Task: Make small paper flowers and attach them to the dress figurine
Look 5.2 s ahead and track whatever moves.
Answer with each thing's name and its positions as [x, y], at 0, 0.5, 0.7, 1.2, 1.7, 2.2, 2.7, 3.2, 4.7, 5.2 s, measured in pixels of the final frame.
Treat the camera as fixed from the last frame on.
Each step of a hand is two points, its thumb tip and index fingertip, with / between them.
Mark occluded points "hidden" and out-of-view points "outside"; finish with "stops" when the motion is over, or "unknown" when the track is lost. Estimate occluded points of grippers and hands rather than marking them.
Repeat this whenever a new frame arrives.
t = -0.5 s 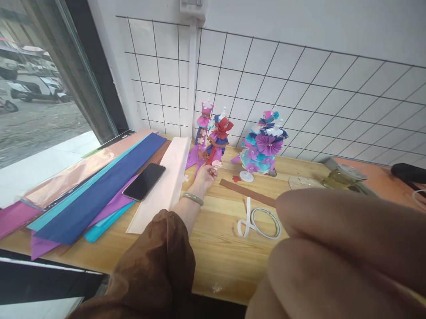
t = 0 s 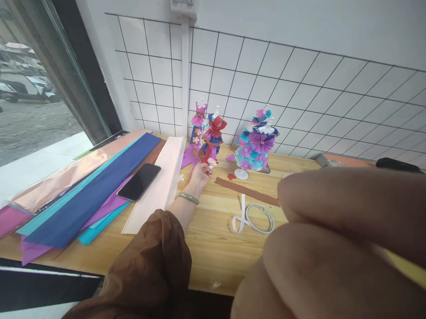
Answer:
brown paper strip: [246, 191] [246, 191] [246, 191] [247, 191] [240, 194] [236, 193] [229, 208] [215, 204] [216, 197] [216, 196]
roll of white tape: [260, 218] [260, 218] [260, 218] [258, 219] [289, 226] stops
left hand: [203, 160]/[206, 160] [202, 162]/[205, 161] [206, 167]/[207, 165] [220, 186]/[220, 184] [213, 185]/[218, 186] [228, 203]/[237, 194] [213, 178]/[231, 194] [209, 181]/[215, 184] [223, 201]/[224, 202] [226, 209]/[224, 202]

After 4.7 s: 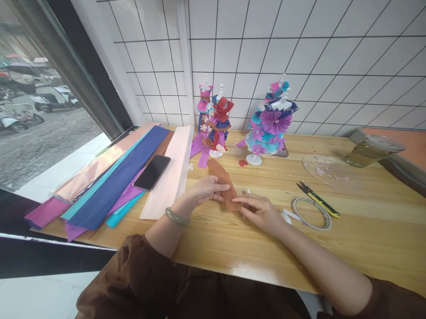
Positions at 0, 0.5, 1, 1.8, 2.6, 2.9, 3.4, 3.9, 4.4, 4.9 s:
brown paper strip: [225, 184] [225, 183] [229, 182] [239, 182] stops
left hand: [232, 187]/[233, 189] [235, 195]/[233, 189] [236, 199]/[237, 190] [238, 201]/[240, 182] [240, 201]/[239, 193] [239, 202]/[241, 185] [238, 202]/[241, 190] [238, 204]/[242, 188] [241, 201]/[243, 186] [241, 201]/[243, 186]
right hand: [241, 208]/[231, 202] [239, 209]/[231, 206] [240, 205]/[234, 203] [240, 200]/[238, 202] [242, 198]/[240, 198] [243, 198]/[241, 198] [242, 198]/[242, 199] [243, 198]/[244, 193] [243, 197]/[244, 187] [249, 190]/[245, 183]

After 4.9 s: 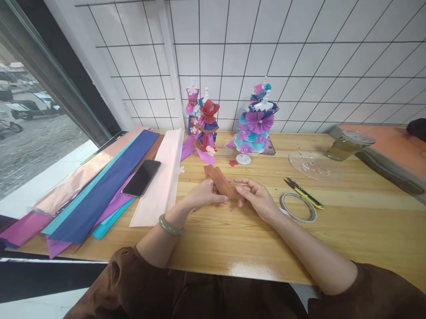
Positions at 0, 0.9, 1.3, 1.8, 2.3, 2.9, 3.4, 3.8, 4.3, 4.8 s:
brown paper strip: [222, 183] [229, 176] [228, 175] [229, 175] [231, 176] [232, 176] [232, 176] [231, 176] stops
left hand: [230, 201]/[233, 186] [226, 185]/[223, 177] [233, 191]/[224, 182] [234, 194]/[232, 186] [232, 191]/[234, 186] [231, 189]/[234, 188] [232, 189]/[233, 189] [232, 189]/[231, 187] [233, 189]/[230, 185] [234, 192]/[231, 175]
right hand: [238, 189]/[235, 183] [241, 187]/[242, 176] [239, 189]/[240, 178] [236, 193]/[233, 186] [238, 192]/[233, 187] [239, 191]/[234, 187] [238, 191]/[235, 189] [238, 191]/[237, 188] stops

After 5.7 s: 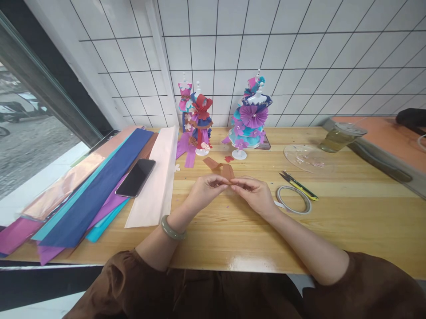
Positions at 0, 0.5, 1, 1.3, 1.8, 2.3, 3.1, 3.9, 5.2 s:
left hand: [228, 186]/[229, 184] [227, 186]/[231, 184] [227, 186]/[228, 181] [226, 185]/[228, 185] [227, 186]/[228, 185] [228, 186]/[230, 185] [229, 186]/[228, 185] [229, 188]/[225, 175] [229, 187]/[230, 184]

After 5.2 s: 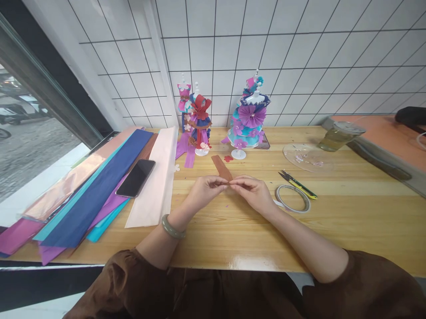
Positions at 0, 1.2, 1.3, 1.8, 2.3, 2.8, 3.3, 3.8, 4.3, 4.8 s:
left hand: [228, 187]/[229, 183] [227, 184]/[228, 182] [227, 184]/[227, 182] [228, 186]/[225, 172] [227, 187]/[227, 173] [227, 186]/[229, 183] stops

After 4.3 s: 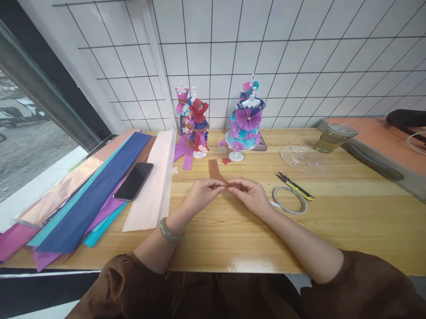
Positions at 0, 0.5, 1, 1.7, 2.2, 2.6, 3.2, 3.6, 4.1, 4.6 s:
left hand: [224, 188]/[227, 187] [225, 187]/[225, 186] [225, 186]/[225, 186] [227, 189]/[224, 173] [226, 189]/[227, 180] [225, 188]/[228, 186] [225, 187]/[225, 187] [227, 188]/[224, 187] [227, 188]/[224, 177] [226, 189]/[225, 177]

